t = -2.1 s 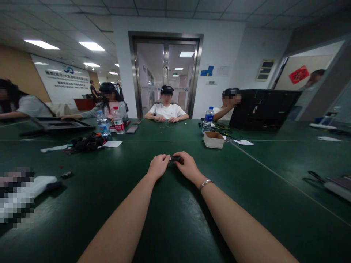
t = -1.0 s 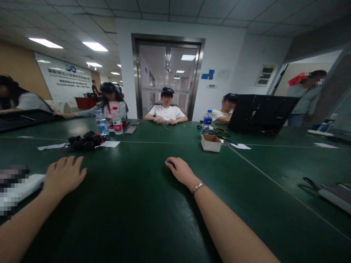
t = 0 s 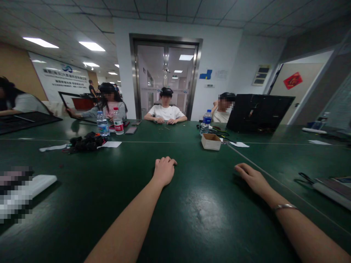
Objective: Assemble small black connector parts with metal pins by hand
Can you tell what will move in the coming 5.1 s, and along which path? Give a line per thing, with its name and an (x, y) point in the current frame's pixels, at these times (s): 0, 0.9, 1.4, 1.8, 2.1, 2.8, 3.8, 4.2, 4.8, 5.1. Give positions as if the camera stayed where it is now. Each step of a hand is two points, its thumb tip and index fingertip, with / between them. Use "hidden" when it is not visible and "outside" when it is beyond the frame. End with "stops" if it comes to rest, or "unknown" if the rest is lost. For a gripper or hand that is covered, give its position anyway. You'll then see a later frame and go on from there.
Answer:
black plug with metal prongs: (236, 169) (258, 171) (254, 173) (256, 175) (258, 176) (262, 179) stops
left hand: (174, 166)/(177, 165) (174, 167)/(177, 167) (174, 167)/(177, 167) (174, 167)/(177, 167) (174, 168)/(177, 167) (165, 155)/(169, 156) (166, 157)/(168, 155) (168, 159)/(168, 157) (168, 156)/(167, 160) (168, 158)/(168, 158)
right hand: (235, 167)/(236, 170) (263, 167)/(256, 173) (249, 172)/(252, 176) (251, 172)/(252, 174) (249, 166)/(255, 166) (165, 169)/(165, 166) (170, 164)/(168, 159) (170, 163)/(169, 160) (171, 163)/(167, 160) (170, 162)/(171, 158)

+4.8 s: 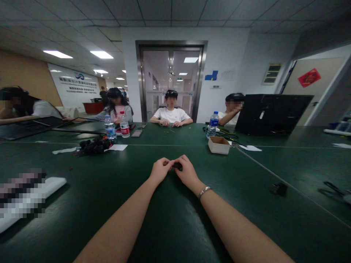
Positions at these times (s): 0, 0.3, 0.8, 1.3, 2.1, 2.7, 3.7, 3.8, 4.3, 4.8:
left hand: (174, 160)/(172, 165) (174, 162)/(173, 162) (174, 163)/(173, 160) (173, 158)/(171, 165) (173, 158)/(171, 163) (174, 165)/(174, 158) stops

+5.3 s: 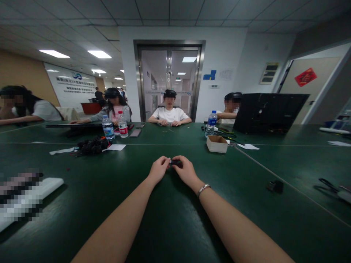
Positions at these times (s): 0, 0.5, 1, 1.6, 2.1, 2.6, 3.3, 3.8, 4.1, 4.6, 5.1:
left hand: (170, 159)/(170, 164) (171, 162)/(172, 161) (169, 161)/(170, 159) (169, 161)/(169, 159) (171, 163)/(171, 158) (170, 161)/(171, 165) (169, 160)/(168, 168) (170, 161)/(170, 164) (169, 159)/(169, 165) (169, 157)/(169, 169) (172, 158)/(174, 157)
right hand: (174, 166)/(172, 161) (174, 165)/(173, 160) (174, 165)/(173, 160) (174, 164)/(172, 159) (175, 164)/(172, 159) (174, 166)/(171, 161) (174, 167)/(172, 162) (175, 167)/(172, 162) (175, 167)/(172, 161) (173, 167)/(171, 162) (174, 162)/(174, 153)

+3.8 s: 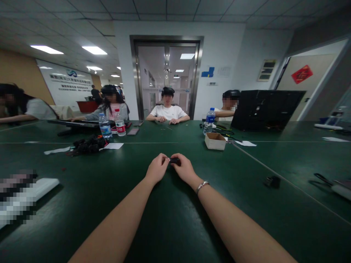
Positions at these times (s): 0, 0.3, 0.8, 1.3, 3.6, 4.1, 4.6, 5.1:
left hand: (168, 159)/(168, 162) (168, 158)/(168, 164) (167, 155)/(167, 167) (170, 156)/(172, 155) unknown
right hand: (173, 165)/(171, 160) (173, 165)/(170, 159) (172, 165)/(170, 160) (173, 160)/(173, 151) (169, 172)/(174, 173) (169, 173)/(174, 173) (171, 175)/(174, 172) (180, 171)/(179, 168)

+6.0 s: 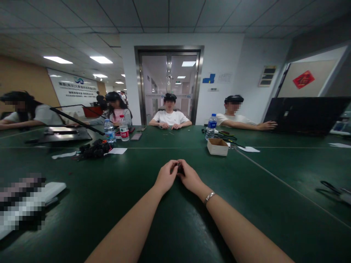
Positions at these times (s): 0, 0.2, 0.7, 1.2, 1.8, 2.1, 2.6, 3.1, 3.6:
left hand: (177, 166)/(180, 163) (177, 167)/(180, 164) (175, 167)/(176, 164) (175, 166)/(175, 165) (175, 163)/(174, 170) (175, 164)/(175, 165) (174, 166)/(176, 165) (175, 161)/(173, 172) (175, 162)/(173, 171)

